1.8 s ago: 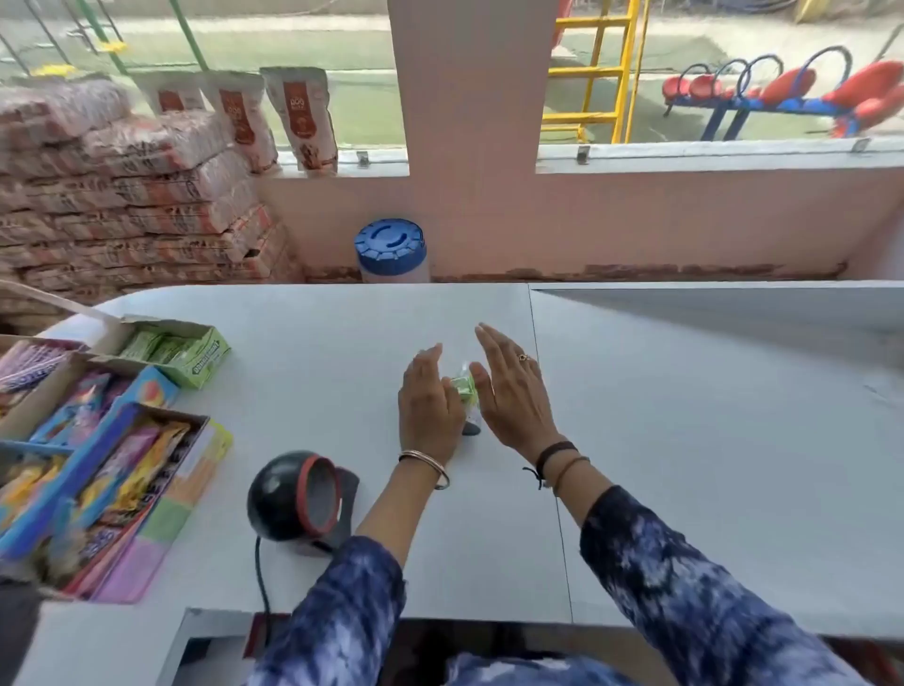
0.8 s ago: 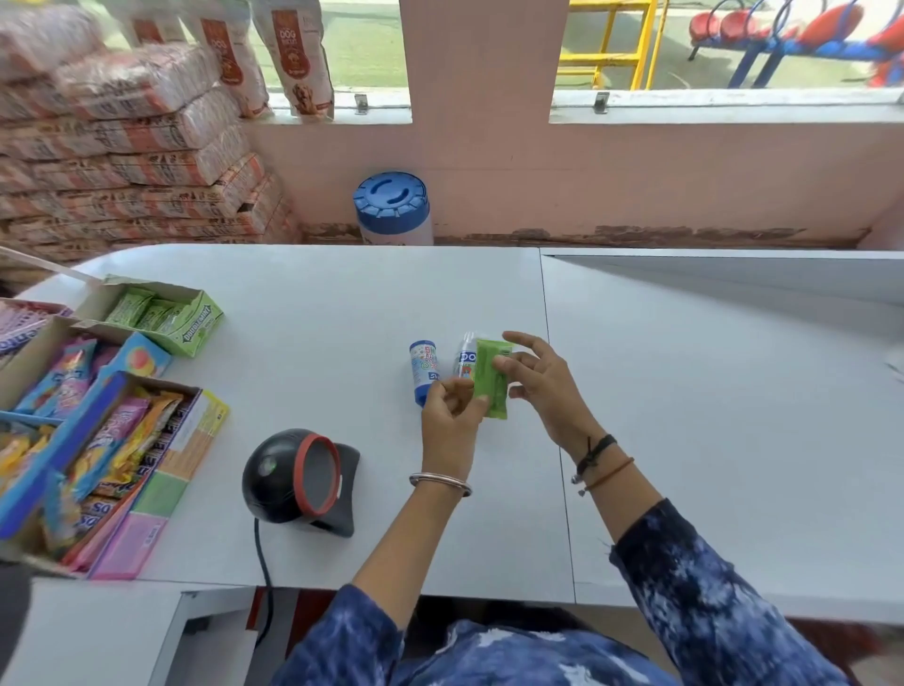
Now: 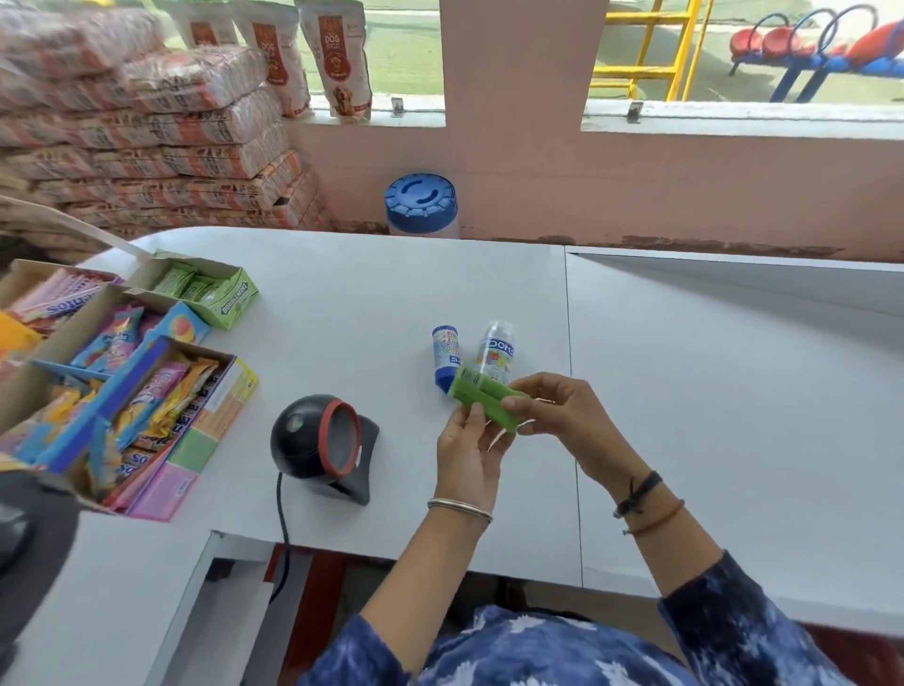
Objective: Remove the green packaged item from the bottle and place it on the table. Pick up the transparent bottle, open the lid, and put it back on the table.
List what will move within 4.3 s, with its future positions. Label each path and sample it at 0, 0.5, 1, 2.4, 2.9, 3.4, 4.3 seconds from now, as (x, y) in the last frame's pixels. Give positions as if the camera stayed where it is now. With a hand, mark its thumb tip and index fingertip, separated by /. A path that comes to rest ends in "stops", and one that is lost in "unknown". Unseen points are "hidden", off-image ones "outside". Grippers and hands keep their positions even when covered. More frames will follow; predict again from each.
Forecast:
green snack packet: (489, 397) (384, 443) (542, 333) (505, 323) stops
transparent labeled bottle: (496, 354) (496, 354) (487, 342) (417, 383) (380, 398) (379, 401) (514, 348)
left hand: (482, 401)/(494, 384) (387, 440)/(408, 419) (508, 378)/(479, 347) (405, 406)/(417, 391) (365, 438)/(383, 414) (363, 444)/(391, 416) (453, 366)/(435, 380)
right hand: (505, 406)/(504, 397) (383, 465)/(389, 448) (552, 356)/(554, 350) (406, 379)/(423, 346) (345, 413)/(383, 361) (337, 421)/(382, 363) (491, 375)/(506, 328)

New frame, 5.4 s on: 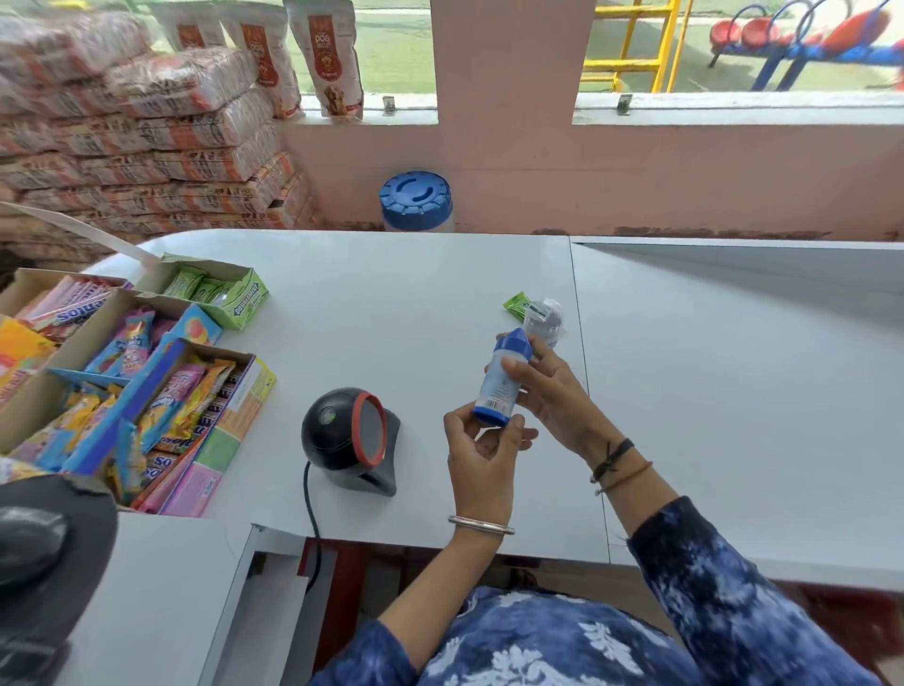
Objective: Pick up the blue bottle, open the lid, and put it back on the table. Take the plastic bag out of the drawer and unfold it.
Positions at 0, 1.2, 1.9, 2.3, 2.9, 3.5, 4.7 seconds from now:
small blue bottle: (503, 378) (552, 364) stops
left hand: (517, 414)/(489, 403) (531, 400)/(532, 375) (394, 632)/(399, 599) outside outside outside (487, 40)/(433, 22)
right hand: (500, 360)/(494, 338) (532, 373)/(558, 350) (412, 598)/(417, 568) outside outside outside outside/(637, 20)

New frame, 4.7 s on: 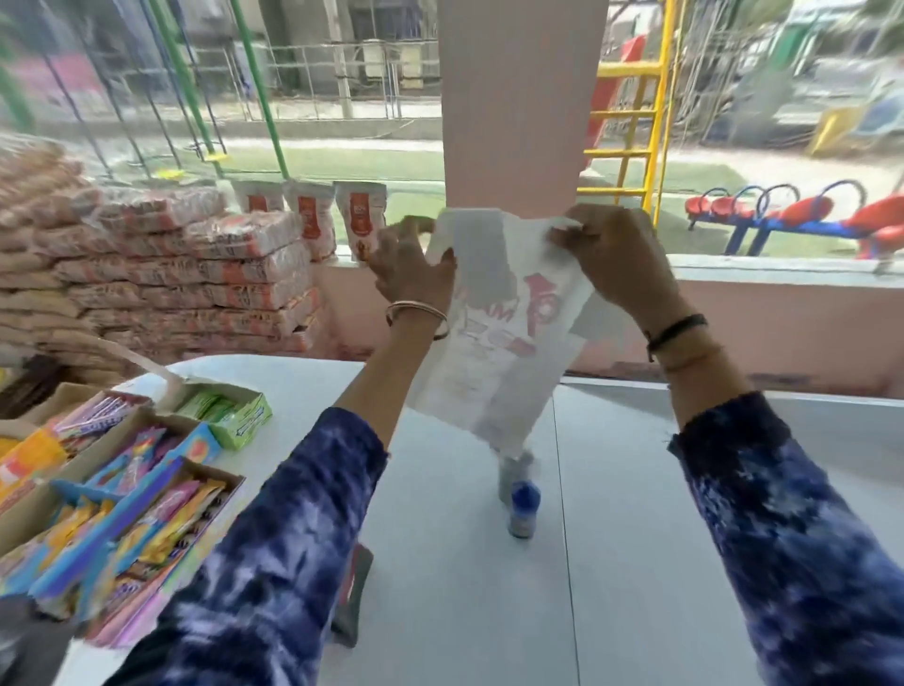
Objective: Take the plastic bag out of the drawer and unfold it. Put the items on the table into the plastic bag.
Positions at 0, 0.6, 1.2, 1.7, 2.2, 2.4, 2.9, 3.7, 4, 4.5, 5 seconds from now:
transparent labeled bottle: (514, 475) (514, 475) (514, 475) (514, 475) (514, 475) (514, 475) (510, 458) (491, 372) (486, 362) stops
small blue bottle: (523, 509) (523, 509) (523, 509) (523, 509) (523, 509) (523, 509) (523, 509) (523, 509) (523, 509) (483, 388) (473, 409)
white plastic bag: (497, 325) (485, 378) (485, 334) (493, 337) (516, 344) (520, 342) (512, 372) (469, 368) (474, 376) (468, 373) (470, 383)
left hand: (457, 249)/(421, 234) (471, 362)/(472, 363) (416, 375)/(399, 369) (461, 355)/(451, 339) (466, 317)/(461, 313) (467, 330)/(461, 319) (480, 357)/(487, 358) (450, 374)/(457, 374) (449, 379)/(456, 380) (450, 381)/(458, 382) (449, 389)/(455, 390)
right hand: (553, 226)/(561, 244) (475, 364)/(494, 367) (563, 294)/(554, 289) (520, 291)/(523, 295) (523, 375)/(543, 356) (536, 370)/(566, 355) (502, 464)/(516, 443) (483, 380)/(503, 364) (495, 473)/(524, 452) (474, 400)/(492, 390) (516, 448)/(541, 448)

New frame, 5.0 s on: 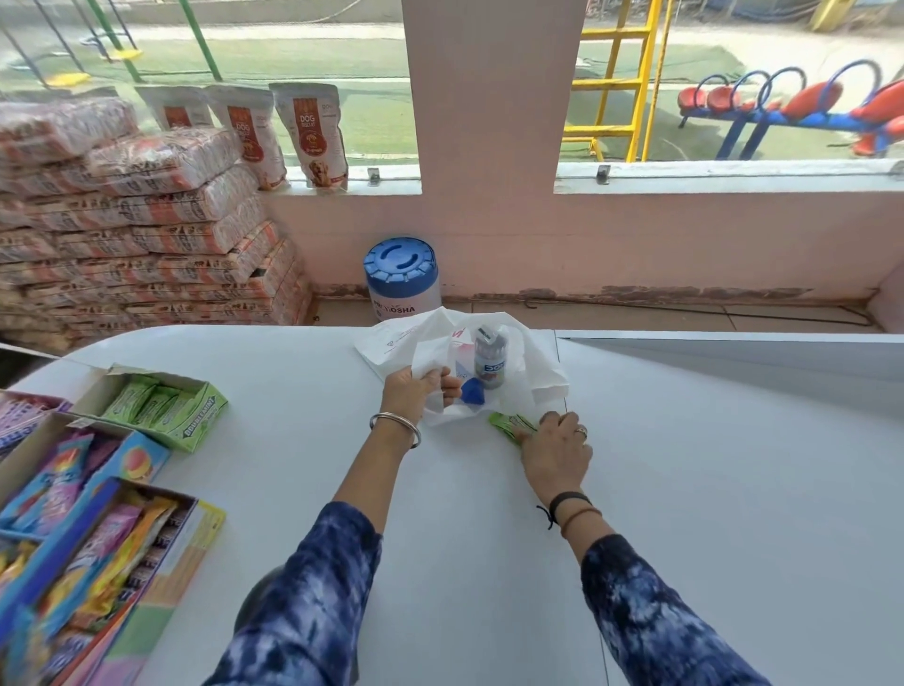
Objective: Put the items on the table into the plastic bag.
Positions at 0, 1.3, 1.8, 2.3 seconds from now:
green snack packet: (514, 427) (468, 364) hidden hidden
white plastic bag: (466, 364) (462, 356) (467, 273) (482, 400)
left hand: (440, 372)/(449, 374) (455, 362)/(462, 369) (434, 139)/(431, 136) (470, 403)/(452, 392)
right hand: (523, 430)/(551, 426) (538, 329)/(557, 355) (533, 104)/(533, 102) (530, 411)/(542, 417)

